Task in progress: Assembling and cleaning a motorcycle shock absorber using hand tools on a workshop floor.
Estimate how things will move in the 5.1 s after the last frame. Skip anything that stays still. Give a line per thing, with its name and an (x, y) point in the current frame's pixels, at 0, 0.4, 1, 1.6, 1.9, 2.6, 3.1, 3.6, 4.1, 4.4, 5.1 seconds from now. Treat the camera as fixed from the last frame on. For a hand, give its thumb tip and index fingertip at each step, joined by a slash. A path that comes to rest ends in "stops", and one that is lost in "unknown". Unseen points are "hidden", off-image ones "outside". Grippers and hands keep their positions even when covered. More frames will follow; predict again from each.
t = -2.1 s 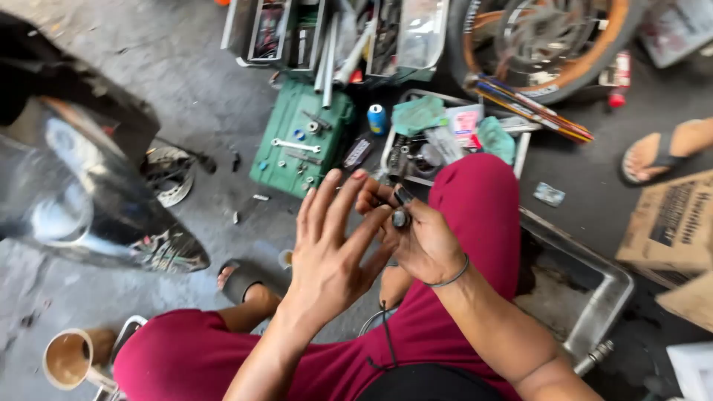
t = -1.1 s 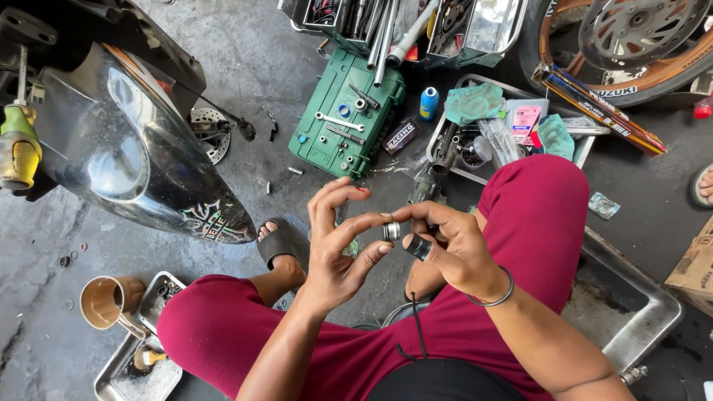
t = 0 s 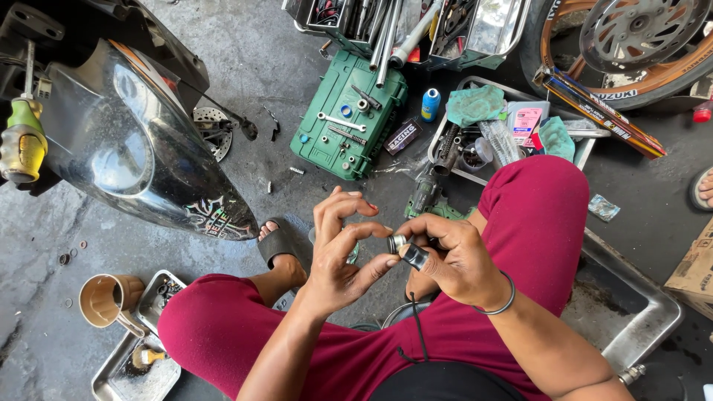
small round metal fork cap: (397, 244) (397, 246) (408, 254) (415, 251) (423, 259) (422, 256) (462, 187) (475, 173) (487, 191) (494, 201) (589, 170)
long chrome fork tube: (388, 43) (388, 43) (388, 43) (388, 43) (388, 43) (388, 43) (388, 43) (388, 43) (388, 43) (409, 31) (421, 253)
left hand: (399, 258)/(388, 233) (402, 260)/(390, 235) (410, 263)/(403, 243) (409, 262)/(407, 246) (420, 270)/(414, 252) (421, 267)/(414, 251) (371, 190)/(363, 198) (380, 87)/(388, 78) (381, 63)/(394, 59) (415, 1)/outside (553, 217)/(524, 186)
right hand: (402, 247)/(395, 240) (402, 240)/(395, 248) (413, 254)/(408, 254) (421, 263)/(411, 251) (433, 263)/(424, 268) (438, 261)/(420, 262) (468, 196)/(448, 191) (483, 179)/(470, 172) (482, 198)/(482, 192) (493, 201)/(489, 200) (602, 179)/(594, 153)

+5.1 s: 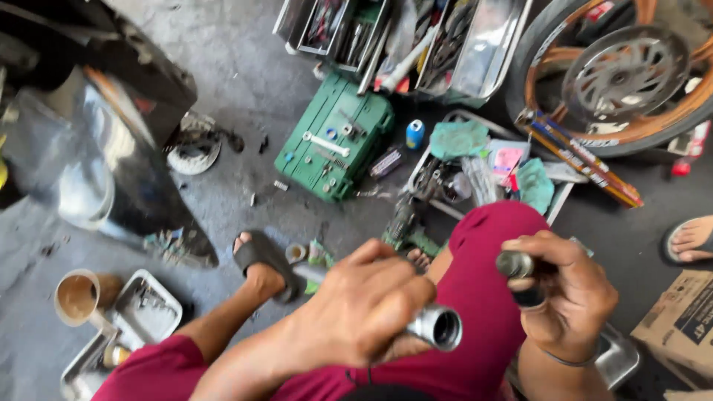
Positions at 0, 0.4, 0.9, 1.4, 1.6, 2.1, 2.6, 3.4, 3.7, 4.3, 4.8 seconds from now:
small round metal fork cap: (514, 264) outside outside outside outside (288, 384) (287, 370) stops
long chrome fork tube: (373, 301) outside outside outside outside outside outside outside stops
left hand: (432, 347)/(427, 294) (306, 398)/(296, 395) outside outside outside outside (288, 393)/(270, 390) (286, 388)/(269, 386) stops
right hand: (521, 278)/(523, 244) outside/(355, 382) outside outside outside (301, 389)/(289, 369) (295, 362)/(284, 357) (299, 364)/(292, 360) stops

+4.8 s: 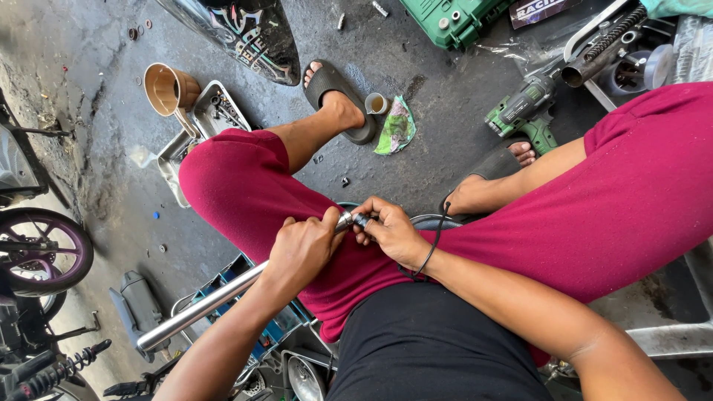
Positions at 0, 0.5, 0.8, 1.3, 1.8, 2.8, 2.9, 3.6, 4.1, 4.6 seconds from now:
small round metal fork cap: (348, 219) (348, 219) (348, 220) (353, 232) (355, 237) (360, 235) (360, 234) (418, 232) (447, 220) (441, 225)
long chrome fork tube: (243, 283) (243, 282) (243, 280) (240, 279) (238, 275) (243, 275) (243, 276) (299, 258) (351, 257) (355, 260)
left hand: (343, 235)/(328, 228) (343, 235)/(329, 228) (344, 236)/(329, 229) (343, 251)/(330, 240) (342, 257)/(332, 242) (341, 257)/(332, 242) (341, 257)/(331, 242) (372, 283)/(359, 253) (416, 280)/(405, 251) (422, 267)/(412, 242)
right hand: (359, 219)/(353, 213) (358, 219)/(352, 214) (367, 217)/(358, 210) (367, 238)/(355, 219) (367, 243)/(362, 226) (369, 239)/(361, 223) (366, 241)/(360, 224) (430, 256)/(422, 218) (458, 238)/(453, 208) (456, 242)/(450, 212)

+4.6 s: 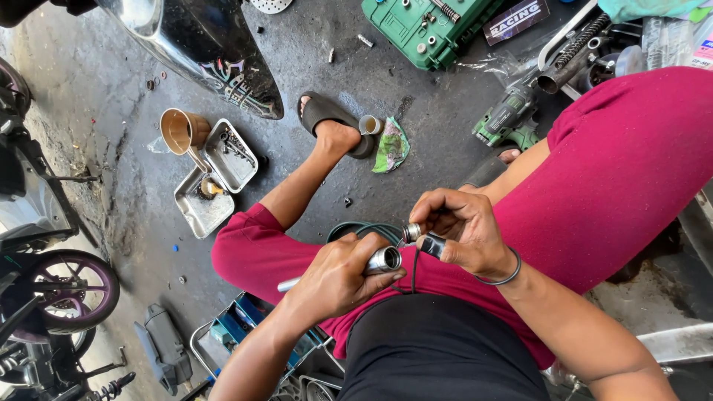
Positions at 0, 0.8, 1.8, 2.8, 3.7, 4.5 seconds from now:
small round metal fork cap: (411, 233) (392, 266) (393, 265) (393, 263) (388, 243) (390, 246)
long chrome fork tube: (338, 272) (328, 277) (329, 277) (315, 278) (291, 280) (267, 287)
left hand: (400, 275)/(390, 251) (386, 287)/(376, 265) (384, 297)/(373, 273) (385, 282)/(372, 262) (378, 266)/(360, 248) (376, 263)/(356, 248)
right hand: (424, 247)/(421, 220) (395, 286)/(395, 256) (396, 283)/(395, 256) (394, 276)/(396, 255) (393, 255)/(392, 246) (402, 255)/(388, 238)

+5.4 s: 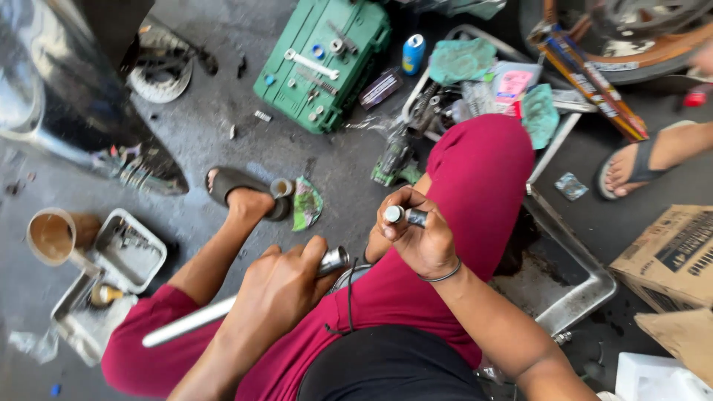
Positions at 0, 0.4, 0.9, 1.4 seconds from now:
small round metal fork cap: (393, 215) (538, 151) (611, 119) hidden
long chrome fork tube: (247, 301) (310, 282) (304, 279) (313, 266)
left hand: (343, 273)/(313, 266) (371, 284)/(358, 261) (368, 285)/(352, 262) (379, 273)/(365, 245)
right hand: (429, 213)/(394, 206) (592, 177)/(534, 160) (660, 158)/(635, 160) (546, 144)/(517, 133)

